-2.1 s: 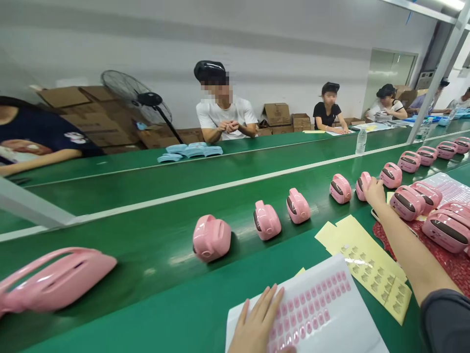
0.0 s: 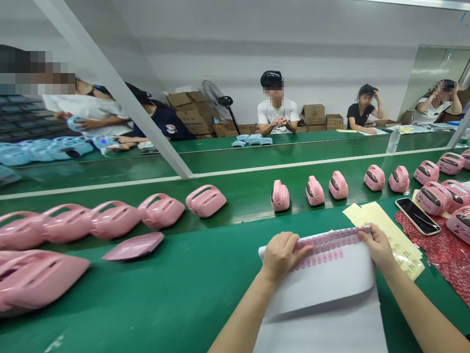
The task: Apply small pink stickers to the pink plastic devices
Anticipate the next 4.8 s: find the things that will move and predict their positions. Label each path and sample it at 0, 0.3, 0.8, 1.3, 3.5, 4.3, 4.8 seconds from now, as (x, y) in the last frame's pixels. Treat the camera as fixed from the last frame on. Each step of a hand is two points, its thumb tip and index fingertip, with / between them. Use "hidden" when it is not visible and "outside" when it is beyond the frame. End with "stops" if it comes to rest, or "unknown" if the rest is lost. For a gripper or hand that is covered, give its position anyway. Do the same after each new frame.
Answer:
white sheet of pink stickers: (319, 270) (320, 265) (322, 257) (329, 261) (321, 247) stops
pink plastic device with handle: (375, 177) (375, 177) (375, 177) (375, 177) (384, 169) (337, 218) (294, 262)
left hand: (310, 246)/(299, 246) (308, 230)/(299, 241) (298, 233)/(293, 237) (283, 249)/(286, 237) (303, 248)/(302, 237) unknown
right hand: (358, 231)/(359, 237) (346, 227)/(350, 217) (341, 225)/(349, 229) (345, 224)/(354, 229) (390, 174)/(391, 178) unknown

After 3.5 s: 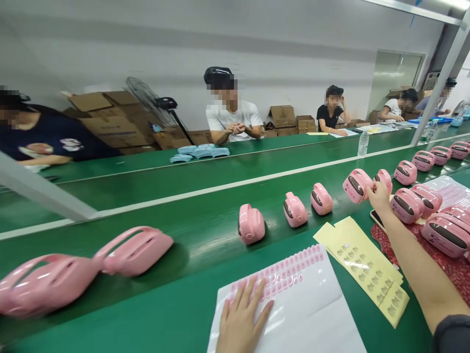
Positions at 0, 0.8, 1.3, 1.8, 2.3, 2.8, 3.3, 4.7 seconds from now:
pink plastic device with handle: (357, 186) (308, 259) outside outside outside outside outside outside

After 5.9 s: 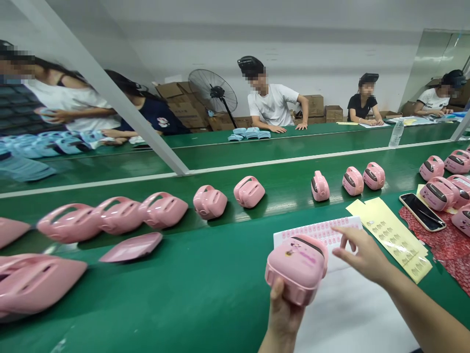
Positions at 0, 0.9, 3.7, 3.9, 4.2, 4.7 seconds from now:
pink plastic device with handle: (296, 269) (326, 281) (316, 183) stops
pink plastic device with handle: (374, 176) (374, 176) (384, 188) (352, 238) (301, 267) (296, 269)
left hand: (283, 275)/(287, 245) (325, 308)/(311, 251) unknown
right hand: (330, 249)/(328, 230) (338, 274)/(322, 280) (395, 182)/(389, 185) unknown

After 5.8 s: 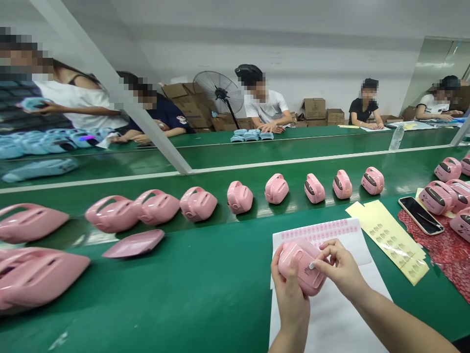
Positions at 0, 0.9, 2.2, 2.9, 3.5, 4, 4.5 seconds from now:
left hand: (292, 254)/(282, 247) (272, 261)/(280, 248) (278, 264)/(287, 245) (284, 264)/(297, 247) (281, 262)/(289, 246) (283, 264)/(293, 249) (284, 263)/(293, 246)
right hand: (312, 263)/(315, 266) (342, 224)/(333, 218) (311, 257)/(316, 240) (312, 265)/(313, 245) (306, 259)/(314, 241) (314, 264)/(310, 245) (320, 271)/(306, 247)

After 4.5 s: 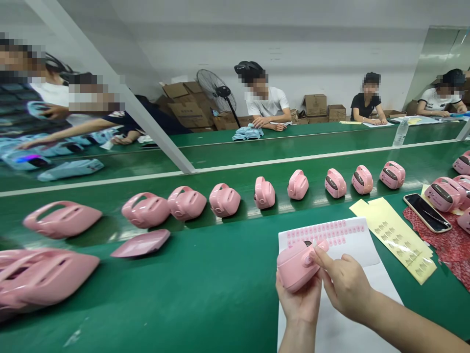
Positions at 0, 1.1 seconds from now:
pink plastic device with handle: (300, 266) (323, 288)
left hand: (289, 262)/(298, 244) (320, 314)/(309, 260)
right hand: (326, 270)/(311, 246) (332, 277)/(303, 234)

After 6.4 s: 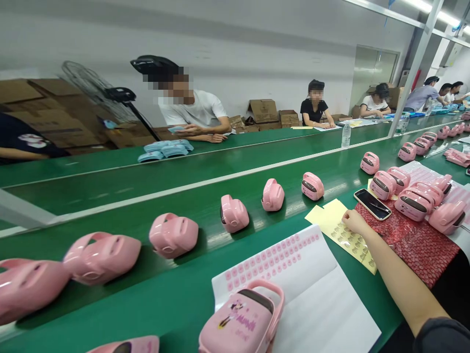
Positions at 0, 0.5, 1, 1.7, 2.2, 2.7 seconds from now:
pink plastic device with handle: hidden hidden (241, 329) (267, 302) (265, 301) (253, 311)
right hand: (338, 217)/(340, 215) (337, 219)/(339, 216) (337, 219)/(340, 226) (271, 298)/(280, 297) (275, 290)/(278, 295) (301, 234)/(294, 221)

